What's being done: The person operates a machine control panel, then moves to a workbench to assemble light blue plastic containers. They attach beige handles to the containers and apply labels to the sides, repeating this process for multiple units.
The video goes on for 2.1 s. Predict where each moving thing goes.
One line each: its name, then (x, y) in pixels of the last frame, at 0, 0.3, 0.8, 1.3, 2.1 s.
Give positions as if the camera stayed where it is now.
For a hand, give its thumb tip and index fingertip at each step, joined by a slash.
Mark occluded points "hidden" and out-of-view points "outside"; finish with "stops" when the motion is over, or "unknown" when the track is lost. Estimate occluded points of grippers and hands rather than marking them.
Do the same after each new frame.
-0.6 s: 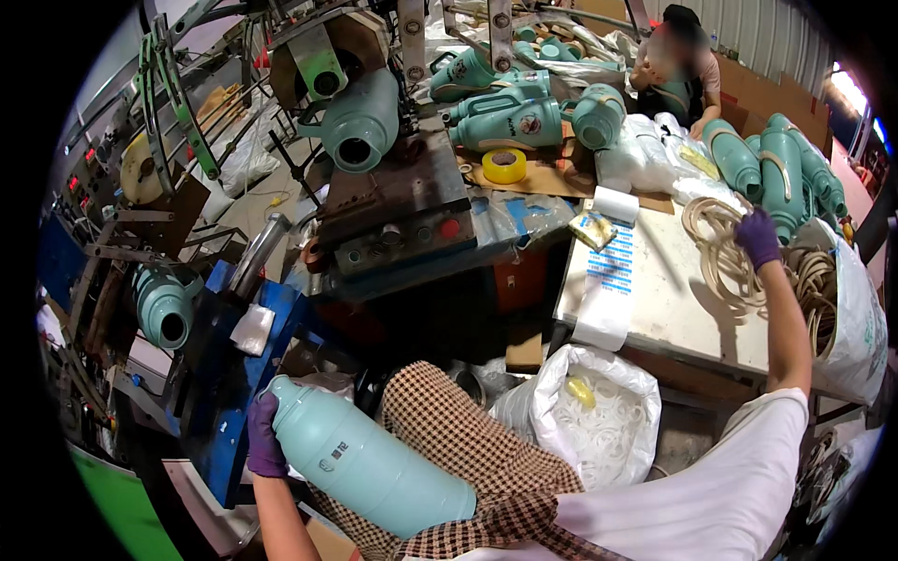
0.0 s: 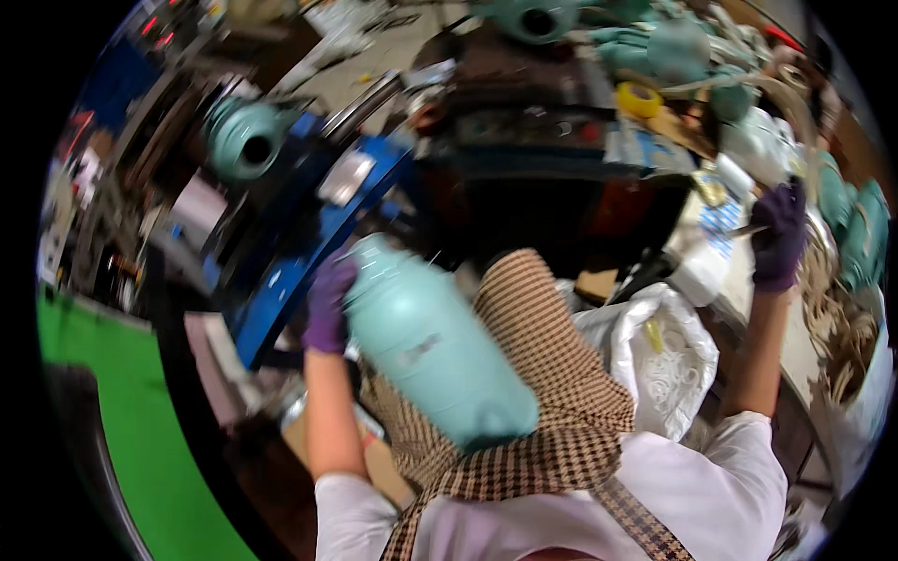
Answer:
light blue plastic container: (435, 348) (425, 362) (420, 364) (459, 344) (509, 326)
beige curved handle: (772, 87) (381, 186) (302, 221) (393, 197) (569, 434)
left hand: (345, 259)/(365, 248) (354, 287)/(370, 279) (345, 305)/(362, 295) (328, 276)/(370, 229) (457, 413)/(474, 364)
right hand: (769, 204)/(779, 179) (448, 218)/(426, 211) (403, 284)/(383, 274) (467, 237)/(424, 219) (536, 227)/(520, 214)

